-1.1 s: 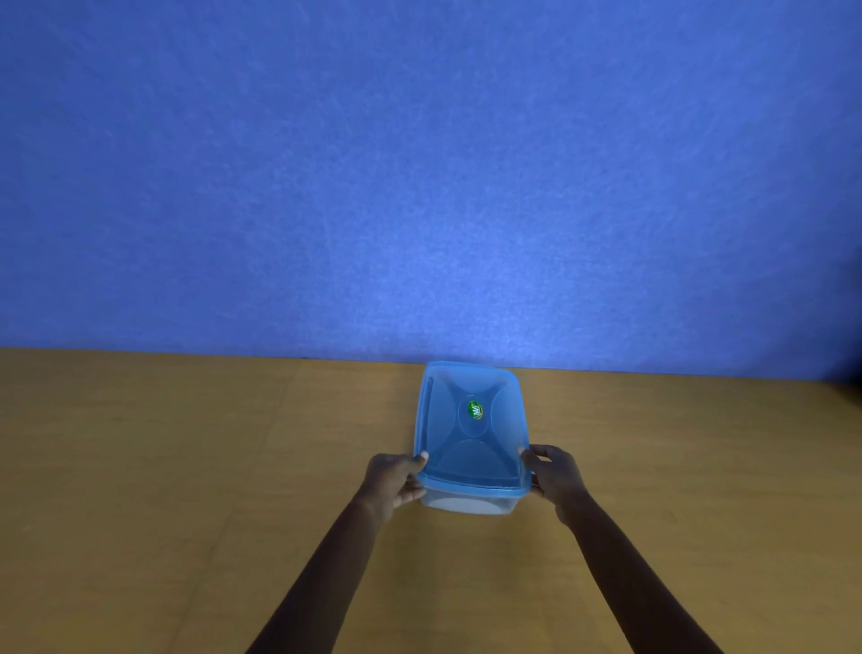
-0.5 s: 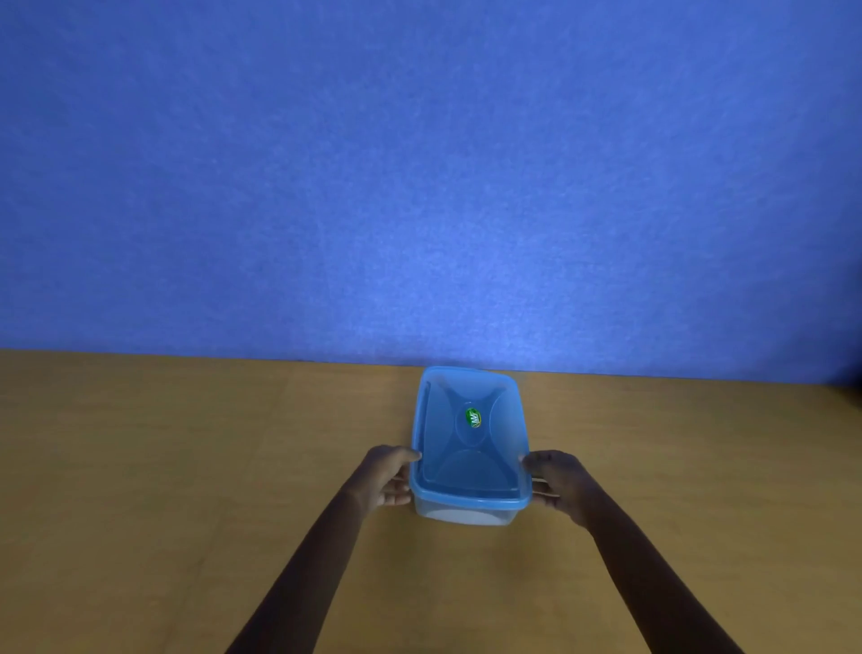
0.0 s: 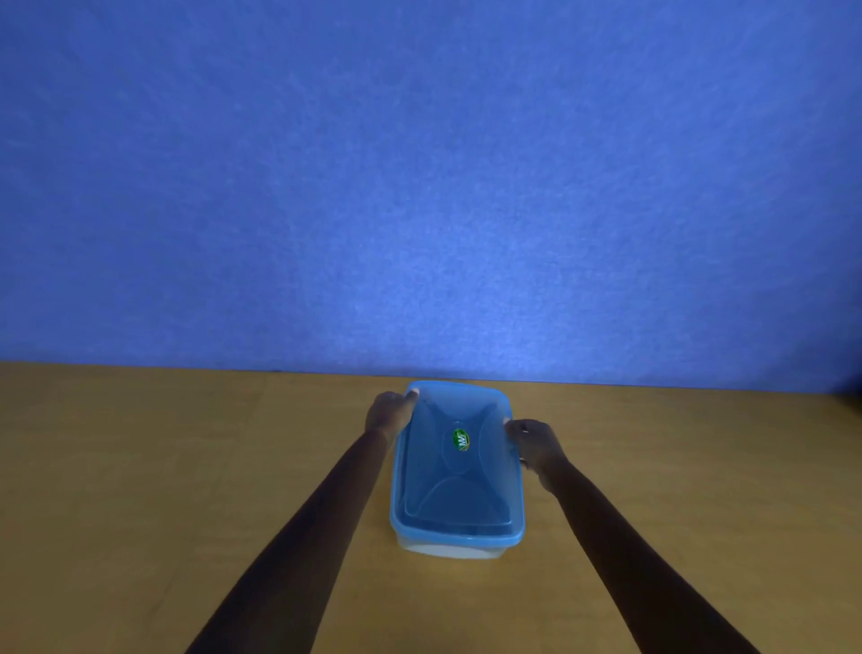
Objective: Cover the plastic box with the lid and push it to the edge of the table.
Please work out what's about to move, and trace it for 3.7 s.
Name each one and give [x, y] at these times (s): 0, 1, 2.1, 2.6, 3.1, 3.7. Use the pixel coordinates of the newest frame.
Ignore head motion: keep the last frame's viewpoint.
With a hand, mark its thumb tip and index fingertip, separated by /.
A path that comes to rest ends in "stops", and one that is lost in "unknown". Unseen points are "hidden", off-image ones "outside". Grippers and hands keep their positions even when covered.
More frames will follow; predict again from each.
clear plastic box with blue lid: [458, 468] [458, 469] [426, 461] [308, 415] [265, 402] [266, 403]
left hand: [415, 388]/[409, 423] [413, 404]/[420, 416] [371, 461]/[387, 446] [259, 413]/[278, 401] [217, 400]/[240, 389] [215, 403]/[231, 399]
right hand: [502, 419]/[503, 434] [504, 418]/[498, 431] [470, 476]/[465, 452] [344, 425]/[345, 407] [291, 407]/[297, 392] [288, 416]/[296, 400]

